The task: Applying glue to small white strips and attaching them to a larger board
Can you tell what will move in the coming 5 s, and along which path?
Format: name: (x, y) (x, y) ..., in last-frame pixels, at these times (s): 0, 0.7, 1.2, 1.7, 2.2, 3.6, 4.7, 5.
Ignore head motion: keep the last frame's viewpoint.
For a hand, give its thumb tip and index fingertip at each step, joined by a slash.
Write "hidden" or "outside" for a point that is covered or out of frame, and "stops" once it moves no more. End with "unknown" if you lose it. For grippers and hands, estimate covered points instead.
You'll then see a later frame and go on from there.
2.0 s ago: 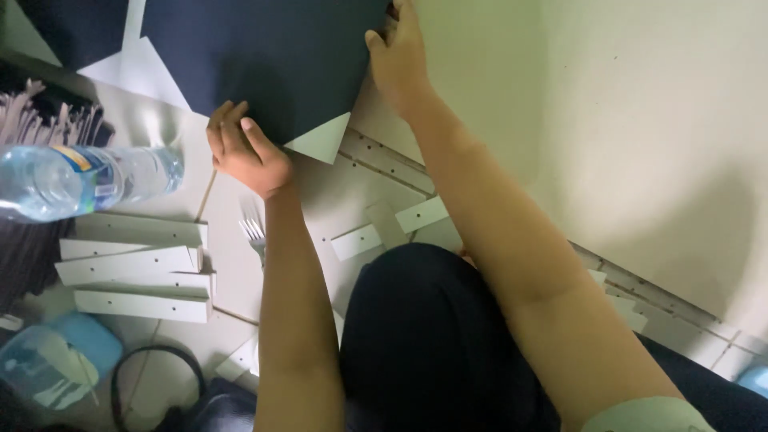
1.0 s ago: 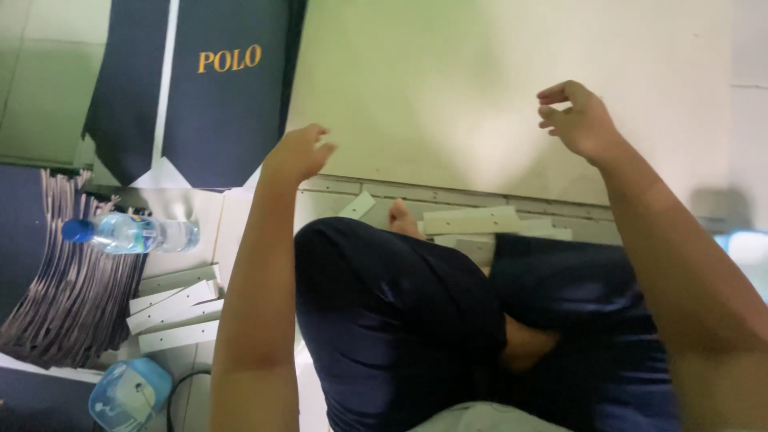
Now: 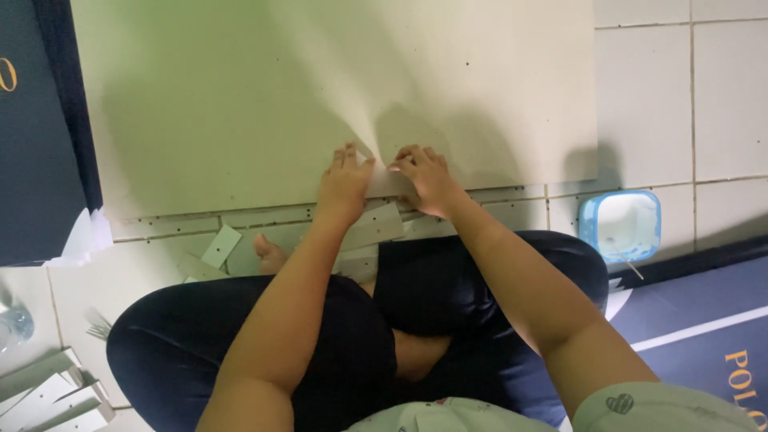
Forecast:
left hand: (361, 202)/(368, 162) (356, 207)/(374, 171) (369, 203)/(374, 173) (373, 200)/(381, 182) (369, 197)/(379, 176) (370, 200)/(375, 174) (372, 221)/(382, 206) (372, 212)/(381, 199)
right hand: (400, 196)/(392, 168) (401, 191)/(395, 175) (409, 190)/(406, 179) (410, 195)/(405, 173) (406, 187)/(403, 182) (405, 193)/(404, 182) (402, 206)/(400, 203) (386, 225)/(387, 222)

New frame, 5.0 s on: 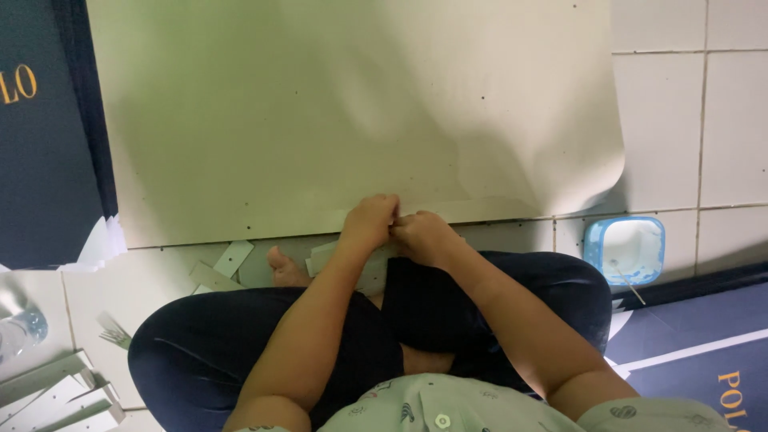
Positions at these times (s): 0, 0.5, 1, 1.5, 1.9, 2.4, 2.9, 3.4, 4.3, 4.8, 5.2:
large cream paper sheet: (360, 118) (351, 140) (347, 175) (327, 268) (326, 266) (379, 243) (395, 198) (383, 191) (365, 242) stops
small stack of white strips: hidden hidden hidden hidden hidden hidden hidden (387, 242) (385, 219) (392, 239) (381, 228)
white strip with holes: hidden hidden hidden hidden hidden hidden hidden hidden (385, 220) (395, 240) (384, 229)
left hand: (383, 229)/(393, 217) (364, 235)/(372, 231) (354, 251)/(363, 219) (326, 246)/(326, 215) (301, 271)/(303, 243) (361, 257)/(371, 239) (358, 256)/(364, 248) (366, 252)/(364, 245) (392, 233)/(391, 233) (376, 251)/(373, 246) (375, 217)/(366, 218)
right hand: (397, 242)/(397, 239) (398, 247)/(402, 243) (438, 231)/(439, 204) (410, 227)/(416, 193) (378, 217)/(381, 186) (429, 206)/(427, 177) (419, 203)/(419, 179) (416, 201)/(413, 183) (433, 222)/(419, 186) (406, 232)/(402, 216) (393, 250)/(395, 214)

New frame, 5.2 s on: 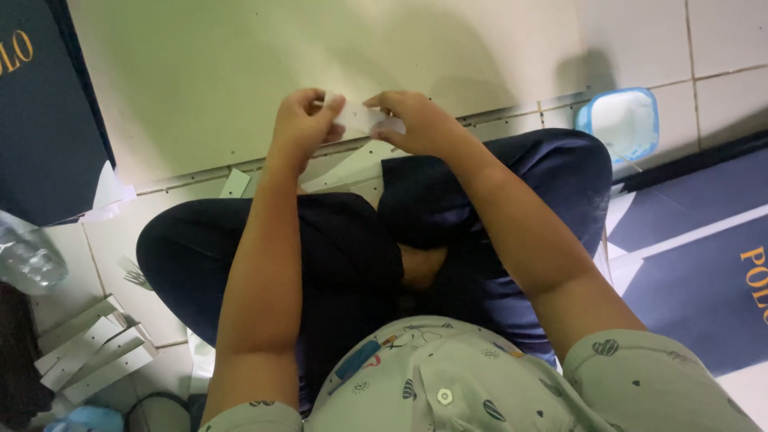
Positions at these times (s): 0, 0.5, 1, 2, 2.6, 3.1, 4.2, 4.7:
white strip with holes: (360, 116) (362, 121) (361, 126) (364, 128) (363, 127) (364, 127) (371, 114) (386, 93)
left hand: (348, 100)/(342, 107) (378, 116)/(370, 91) (372, 114)/(369, 96) (368, 116)/(367, 102) (363, 116)/(363, 99) (363, 116)/(363, 94) (354, 107)/(360, 104) (339, 107)/(344, 96)
right hand: (372, 136)/(369, 102) (362, 125)/(354, 107) (364, 124)/(352, 113) (367, 122)/(354, 116) (367, 124)/(355, 111) (364, 127)/(355, 112) (375, 106)/(370, 115) (394, 89)/(391, 100)

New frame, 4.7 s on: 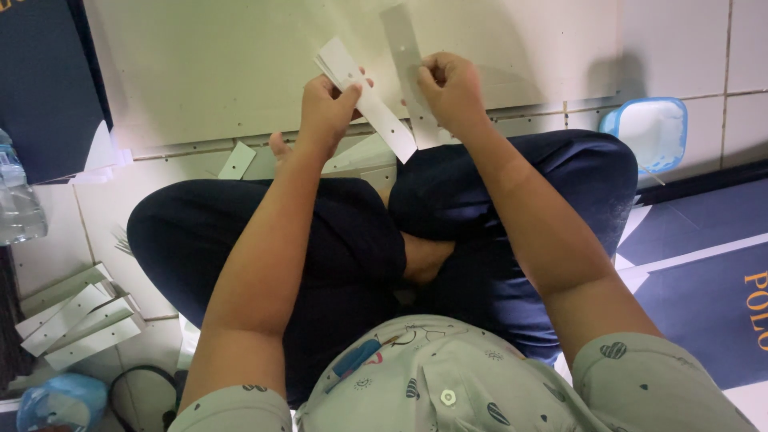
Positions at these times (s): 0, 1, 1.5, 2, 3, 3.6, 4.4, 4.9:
small stack of white strips: (365, 101) (364, 139) stops
white strip with holes: (412, 74) (362, 111) (463, 94) (490, 95) (529, 96) (649, 87) (629, 83) (623, 88)
thin glue applicator stick: (656, 179) hidden hidden hidden (685, 167) (729, 126) (710, 101) hidden
left hand: (360, 85)/(366, 73) (334, 99)/(345, 98) (380, 82)/(359, 43) (522, 122)/(518, 91) (464, 116)/(462, 108) (609, 101)/(605, 95) (591, 96)/(590, 91) (589, 96)/(586, 84)
right hand: (420, 70)/(416, 82) (387, 122)/(376, 106) (483, 95)/(505, 103) unknown

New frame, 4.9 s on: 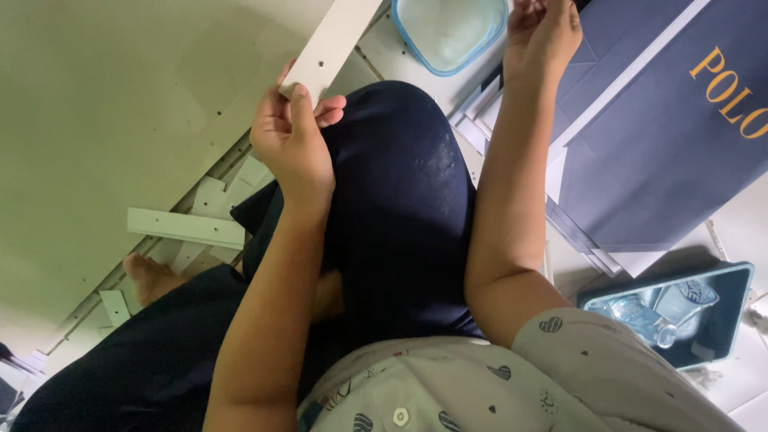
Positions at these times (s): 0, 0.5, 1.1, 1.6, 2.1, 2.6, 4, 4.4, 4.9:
white strip with holes: (335, 42) (397, 122) (416, 167) (424, 160) stops
thin glue applicator stick: hidden hidden (416, 230) (444, 203) (477, 162) (464, 168) (457, 193) (460, 182) (461, 177)
left hand: (298, 88)/(296, 65) (338, 182)/(339, 148) (371, 220)/(374, 191) (372, 218)/(376, 193) (367, 214)/(381, 207) (365, 212)/(378, 197) (368, 214)/(373, 190) stops

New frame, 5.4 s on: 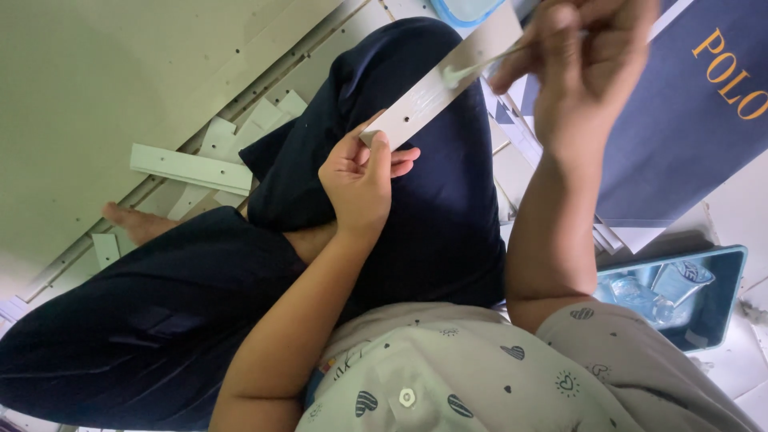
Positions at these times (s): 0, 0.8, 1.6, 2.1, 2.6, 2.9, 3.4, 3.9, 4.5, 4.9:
thin glue applicator stick: (486, 62) (497, 65) (458, 88) (455, 82) (474, 51) (446, 82) (446, 99) (454, 99) (490, 71) (446, 90)
right hand: (560, 9)/(571, 24) (584, 11)/(588, 24) (541, 35)/(558, 50) (534, 45)/(553, 61) (564, 17)/(581, 30) (508, 40)/(529, 53) (524, 51)/(540, 63) (534, 46)/(550, 56) (579, 25)/(587, 38) (521, 27)/(528, 37)

